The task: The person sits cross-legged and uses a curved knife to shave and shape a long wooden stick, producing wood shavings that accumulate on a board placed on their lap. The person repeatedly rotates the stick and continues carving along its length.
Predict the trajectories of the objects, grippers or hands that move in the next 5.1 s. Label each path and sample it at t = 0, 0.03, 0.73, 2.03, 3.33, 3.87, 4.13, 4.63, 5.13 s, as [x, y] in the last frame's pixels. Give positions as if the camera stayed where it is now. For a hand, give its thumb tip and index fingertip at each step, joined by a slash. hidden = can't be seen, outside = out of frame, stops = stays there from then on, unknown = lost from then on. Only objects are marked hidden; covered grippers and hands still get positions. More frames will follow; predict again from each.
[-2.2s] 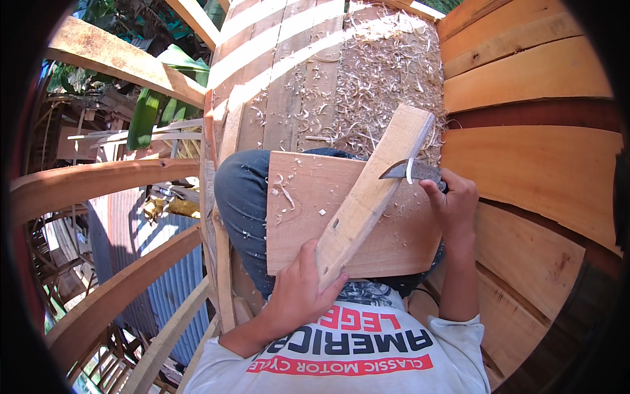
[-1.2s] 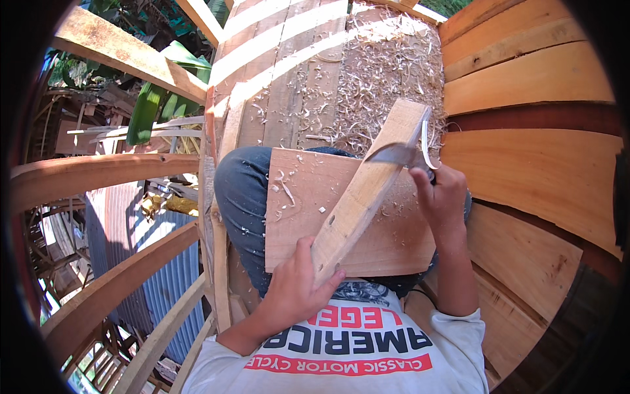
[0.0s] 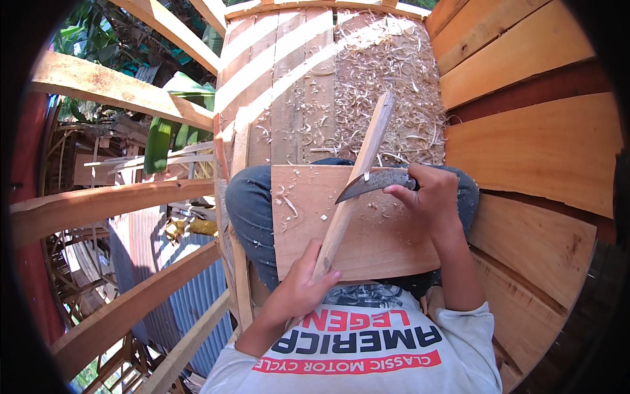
long wooden stick: [344, 215] [343, 215] [345, 213] [344, 216] [328, 213] [331, 218] [333, 216] [363, 240] [347, 229]
curved knife: [390, 178] [390, 177] [409, 128] [384, 182] [387, 176] [369, 179] [369, 172] [467, 87] [378, 205]
left hand: [339, 275]/[333, 250] [339, 275]/[334, 252] [340, 274]/[332, 246] [337, 278]/[337, 257] [313, 283]/[329, 262] [318, 283]/[333, 262] [318, 283]/[334, 261] [341, 301]/[350, 276] [328, 297]/[340, 275]
right hand: [380, 191]/[416, 188] [382, 190]/[417, 187] [403, 136]/[431, 153] [378, 191]/[412, 188] [383, 189]/[401, 188] [363, 192]/[395, 187] [364, 184]/[401, 181] [462, 90]/[464, 126] [375, 218]/[402, 216]

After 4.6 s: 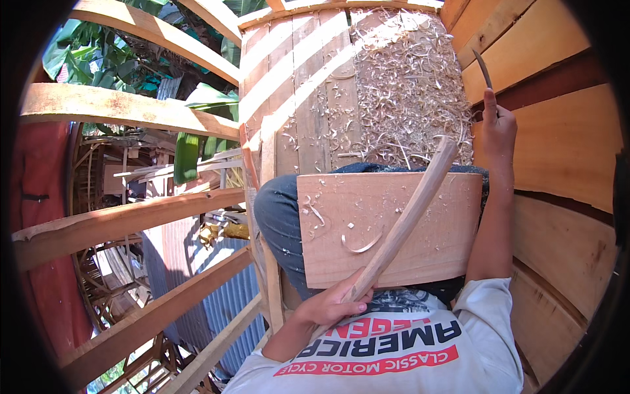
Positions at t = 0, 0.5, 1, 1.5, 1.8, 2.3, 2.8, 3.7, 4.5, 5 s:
long wooden stick: [390, 246] [374, 236] [373, 234] [376, 230] [376, 231] [353, 219] [373, 228] [328, 228] [374, 218] [385, 217]
curved knife: [488, 83] [404, 213] [413, 195] [428, 166] [457, 114] [432, 190] [420, 185] [485, 133] [417, 180] [441, 136]
left hand: [366, 307]/[377, 282] [353, 304]/[367, 282] [355, 305]/[370, 284] [354, 305]/[371, 281] [358, 310]/[372, 284] [343, 297]/[356, 269] [362, 304]/[369, 275] [335, 291]/[340, 261] [369, 271]/[368, 243] [375, 273]/[371, 246]
right hand: [483, 87]/[489, 124] [400, 227]/[428, 223] [405, 211]/[442, 201] [419, 180]/[461, 178] [465, 124]/[476, 151] [427, 204]/[445, 207] [411, 204]/[447, 194] [476, 145]/[486, 168] [424, 197]/[436, 197] [444, 147]/[464, 153]

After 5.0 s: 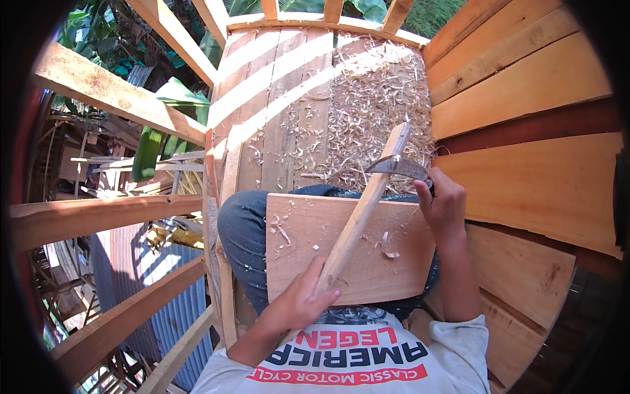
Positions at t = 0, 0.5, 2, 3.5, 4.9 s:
curved knife: [409, 168] [424, 204] [439, 148] [456, 150] [421, 161]
left hand: [337, 293]/[333, 266] [347, 293]/[325, 262] [329, 298]/[310, 256] [328, 302]/[310, 263] [323, 297]/[304, 260]
right hand: [412, 179]/[429, 185] [428, 215]/[438, 228] [444, 160]/[460, 183] [456, 162]/[467, 187] [427, 177]/[439, 195]

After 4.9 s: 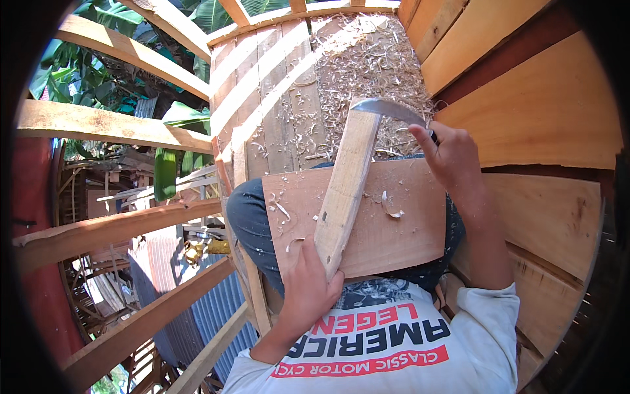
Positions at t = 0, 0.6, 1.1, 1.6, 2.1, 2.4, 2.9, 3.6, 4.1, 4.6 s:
long wooden stick: [341, 205] [341, 207] [343, 206] [336, 203] [338, 200] [339, 203] [342, 203] [338, 198] [367, 210] [332, 196]
curved knife: [403, 114] [390, 169] [400, 125] [390, 113] [404, 130] [382, 165] [405, 106] [374, 170] [435, 81] [397, 168]
left hand: [335, 270]/[309, 235] [336, 271]/[310, 234] [337, 272]/[310, 236] [333, 269]/[310, 235] [332, 270]/[313, 237] [333, 271]/[314, 238] [337, 279]/[320, 242] [329, 281]/[328, 239] [348, 302]/[345, 259] [333, 260]/[299, 231]
right hand: [410, 128]/[434, 146] [396, 180]/[422, 182] [405, 135]/[433, 145] [395, 125]/[423, 134] [408, 145]/[425, 162] [390, 177]/[415, 181] [408, 118]/[434, 130] [379, 185]/[411, 185] [437, 96]/[458, 122] [404, 181]/[423, 189]

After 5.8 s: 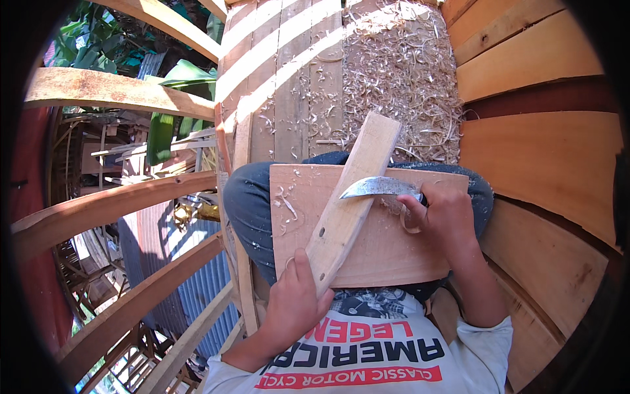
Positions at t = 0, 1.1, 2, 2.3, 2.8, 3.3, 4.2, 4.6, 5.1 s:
long wooden stick: [343, 219] [337, 217] [342, 221] [341, 225] [342, 219] [341, 226] [340, 225] [336, 223] [336, 231]
curved knife: [394, 187] [400, 145] [386, 208] [388, 202] [414, 138] [392, 210] [476, 102] [389, 198] [415, 146]
left hand: [324, 291]/[301, 251] [326, 282]/[299, 245] [322, 287]/[304, 253] [324, 287]/[304, 253] [330, 287]/[306, 249] [326, 294]/[310, 257] [323, 303]/[319, 264] [321, 304]/[331, 263] [321, 316]/[328, 272]
right hand: [398, 200]/[428, 203] [407, 154]/[438, 164] [397, 221]/[422, 225] [394, 218]/[423, 219] [424, 145]/[451, 159] [401, 219]/[432, 220] [477, 117]/[482, 148] [394, 215]/[424, 211] [417, 159]/[455, 168]

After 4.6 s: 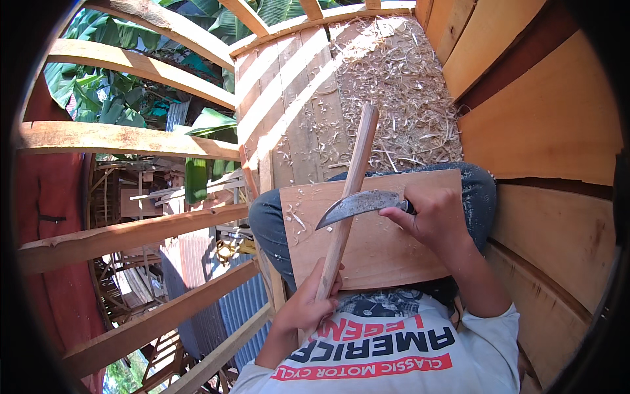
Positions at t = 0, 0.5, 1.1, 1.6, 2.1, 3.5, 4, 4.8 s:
long wooden stick: [341, 231] [341, 238] [323, 204] [377, 180] [357, 167] [378, 148] [400, 180] [448, 186]
curved knife: [376, 201] [388, 151] [453, 123] [461, 134] [460, 136] [452, 141] [479, 123] [504, 131]
left hand: [334, 304]/[341, 267] [334, 315]/[339, 276] [322, 289]/[340, 241] [368, 267]/[398, 220] [365, 211]/[398, 163] [397, 181]/[355, 133] [409, 201]/[394, 157] [433, 252]/[434, 207]
right hand: [381, 214]/[414, 208] [389, 162]/[433, 162] [443, 141]/[460, 159] [445, 142]/[449, 149] [445, 139]/[449, 146] [445, 139]/[449, 145] [462, 138]/[457, 143] [478, 151]/[472, 154]

